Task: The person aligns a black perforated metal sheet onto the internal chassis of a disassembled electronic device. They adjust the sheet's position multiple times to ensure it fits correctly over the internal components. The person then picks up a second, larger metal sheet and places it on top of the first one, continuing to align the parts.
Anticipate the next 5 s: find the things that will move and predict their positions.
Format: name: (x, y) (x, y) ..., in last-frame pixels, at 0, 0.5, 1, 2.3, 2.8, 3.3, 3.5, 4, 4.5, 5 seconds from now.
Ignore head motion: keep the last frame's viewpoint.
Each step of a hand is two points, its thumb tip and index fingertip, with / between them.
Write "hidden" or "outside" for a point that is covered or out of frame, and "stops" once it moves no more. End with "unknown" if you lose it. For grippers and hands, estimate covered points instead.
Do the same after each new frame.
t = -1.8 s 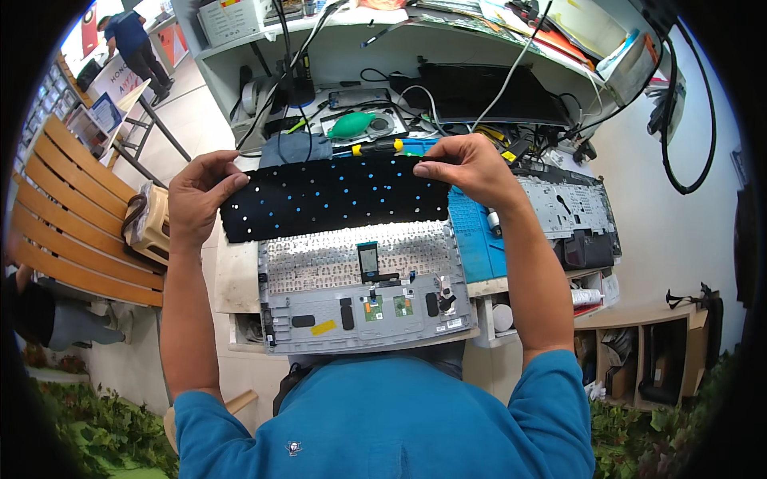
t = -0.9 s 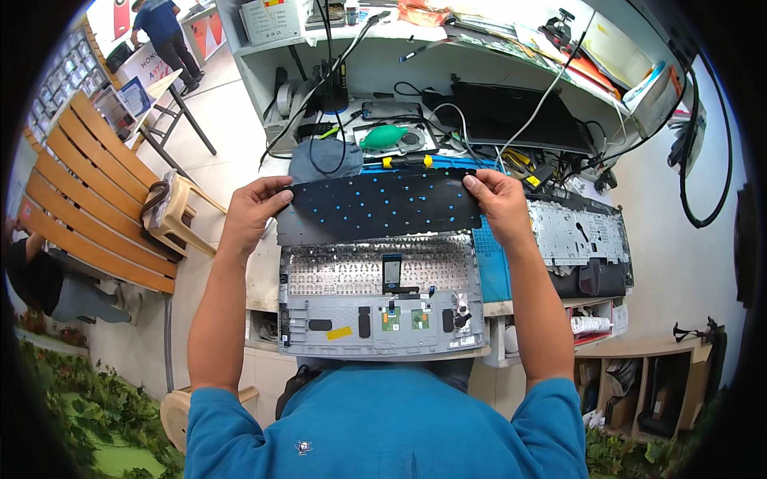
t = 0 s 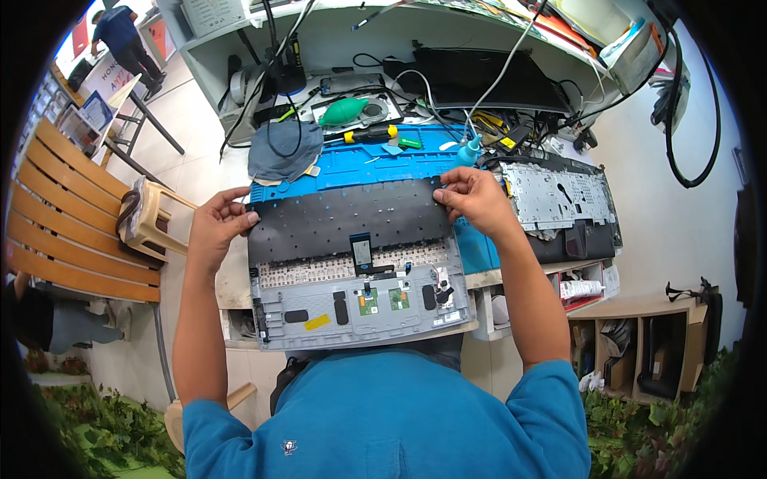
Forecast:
black perforated sheet: (350, 220) (350, 249) (349, 247) (348, 218) (337, 215) (336, 216) (336, 216) (337, 216) (336, 212) (328, 186)
left hand: (256, 216)/(249, 190) (261, 246)/(253, 215) (263, 248)/(255, 216) (255, 255)/(258, 240) (249, 241)/(248, 228) (248, 242)/(248, 231) (250, 243)/(248, 229) (258, 229)/(254, 215) (256, 230)/(252, 207) (245, 218)/(236, 193)
right hand: (434, 194)/(437, 185) (432, 227)/(438, 205) (430, 229)/(439, 204) (452, 228)/(445, 220) (426, 244)/(422, 224) (388, 276)/(377, 259) (388, 269)/(381, 252) (416, 223)/(430, 182) (418, 216)/(427, 169) (433, 183)/(431, 173)

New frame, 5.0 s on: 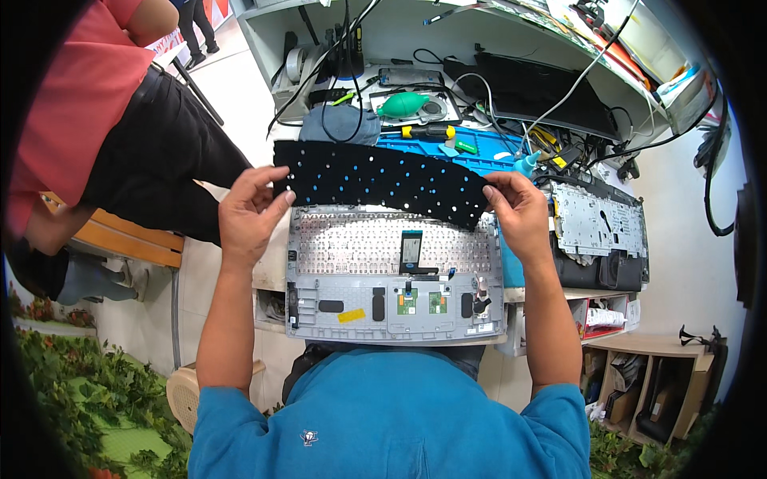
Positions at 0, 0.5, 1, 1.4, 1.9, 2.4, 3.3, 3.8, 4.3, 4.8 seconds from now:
black perforated sheet: (381, 178) (389, 186) (394, 196) (393, 194) (393, 194) (395, 188) (400, 210) (399, 203) (390, 195) (343, 160)
left hand: (290, 199)/(283, 172) (295, 200)/(291, 172) (298, 207)/(297, 182) (297, 209)/(293, 183) (297, 207)/(295, 186) (283, 198)/(287, 190) (323, 213)/(312, 183) (305, 190)/(303, 185) (295, 185)/(294, 167) (230, 138)/(229, 112)
right hand: (485, 191)/(484, 181) (491, 187)/(489, 179) (495, 184)/(492, 176) (503, 185)/(500, 175) (501, 184)/(498, 175) (507, 187)/(504, 179) (493, 231)/(493, 219) (493, 225)/(494, 215) (486, 222)/(486, 210) (464, 199)/(469, 178)

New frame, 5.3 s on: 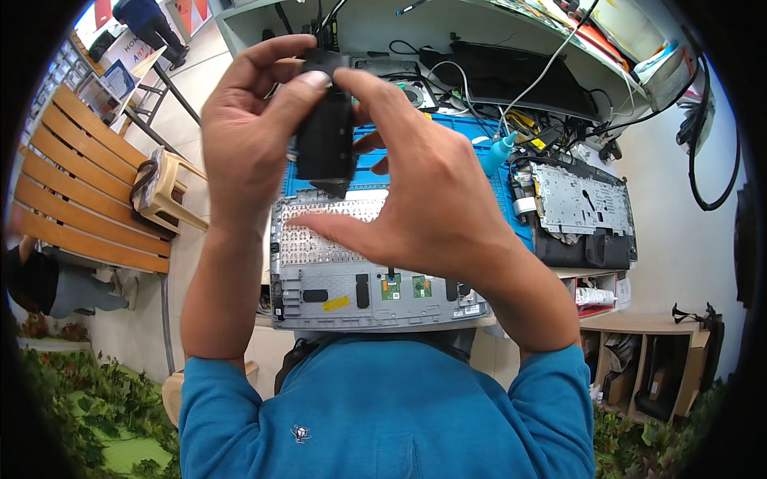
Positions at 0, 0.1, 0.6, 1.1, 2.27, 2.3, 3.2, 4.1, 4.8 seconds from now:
black perforated sheet: (325, 126) (353, 114) (390, 115) (374, 169) (374, 215) (375, 215) (375, 232) stops
left hand: (312, 73)/(304, 41) (336, 77)/(330, 35) (332, 194)/(326, 125) (296, 172)/(295, 150) (288, 201)/(280, 165) (287, 201)/(279, 164) (288, 221)/(276, 179) stops
right hand: (312, 204)/(347, 83) (344, 147)/(359, 55) (436, 110)/(424, 78) (457, 155)/(455, 142) (464, 215)/(465, 214) (464, 215)/(465, 214) (458, 232)/(472, 215) (460, 233)/(463, 229) (463, 231)/(463, 226)

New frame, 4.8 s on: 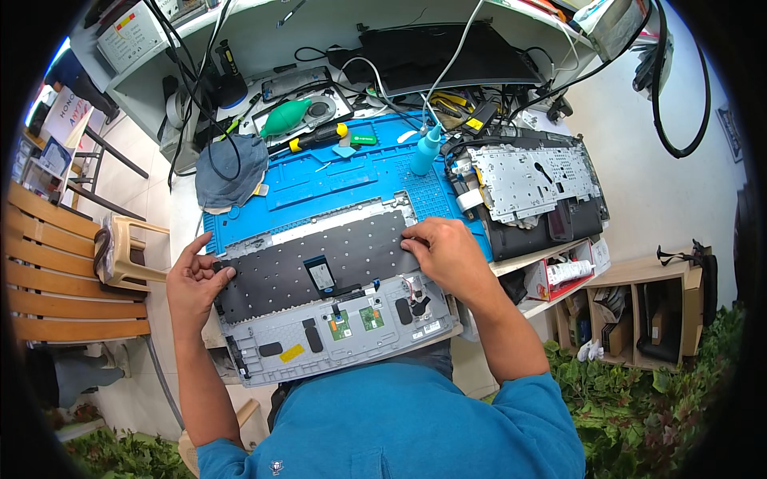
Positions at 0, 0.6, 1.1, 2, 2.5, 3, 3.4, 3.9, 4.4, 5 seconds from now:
left hand: (231, 273)/(209, 234) (232, 274)/(211, 235) (237, 275)/(214, 235) (243, 275)/(219, 234) (242, 276)/(217, 235) (241, 276)/(218, 234) (241, 277)/(218, 236) (242, 276)/(220, 238) (242, 275)/(223, 244) (240, 280)/(237, 260)
right hand: (406, 243)/(406, 236) (406, 242)/(406, 235) (409, 242)/(409, 234) (416, 238)/(415, 232) (416, 243)/(417, 224) (418, 242)/(418, 232) stops

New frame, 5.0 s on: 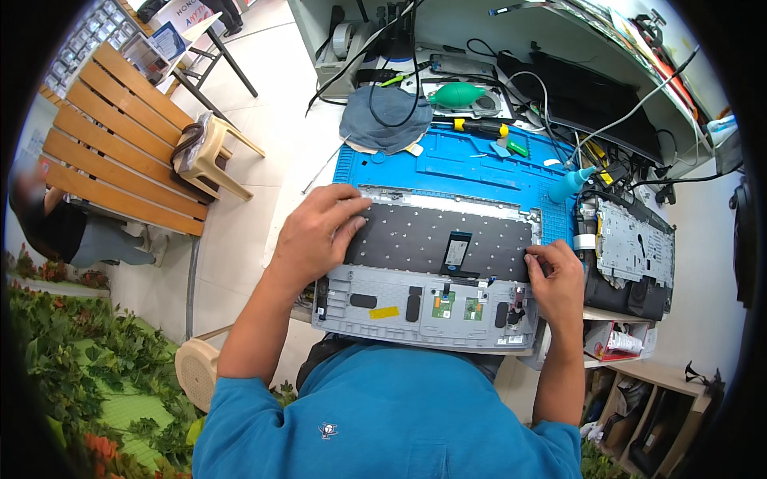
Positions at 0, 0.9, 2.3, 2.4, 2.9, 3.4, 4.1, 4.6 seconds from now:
left hand: (360, 222)/(368, 202) (395, 257)/(402, 228) (393, 250)/(399, 223) (388, 242)/(396, 214) (314, 70)/(312, 66) (335, 48)/(334, 56) (324, 84)/(318, 87) (353, 130)/(394, 173)
right hand: (531, 259)/(532, 251) (498, 266)/(498, 244) (498, 265)/(498, 246) (506, 262)/(503, 245) (549, 250)/(557, 221) (570, 281)/(591, 248) (551, 266)/(567, 228) (437, 187)/(433, 156)

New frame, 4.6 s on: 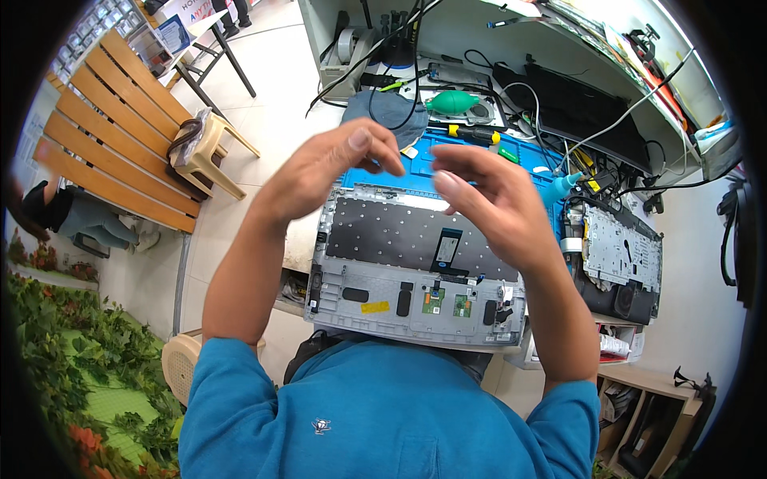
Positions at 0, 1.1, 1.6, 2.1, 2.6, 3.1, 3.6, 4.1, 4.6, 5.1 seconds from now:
piece of clear tape: (386, 153) (339, 214) (324, 217) (330, 200) (338, 216) stops
left hand: (358, 126)/(392, 171) (339, 227)/(332, 211) (317, 216)/(311, 216) (326, 199)/(322, 203) (331, 219)/(327, 222) (331, 217)/(327, 219) stops
right hand: (433, 184)/(430, 156) (349, 215)/(346, 214) (370, 190)/(367, 174) (383, 276)/(371, 251) (362, 271)/(355, 241) stops

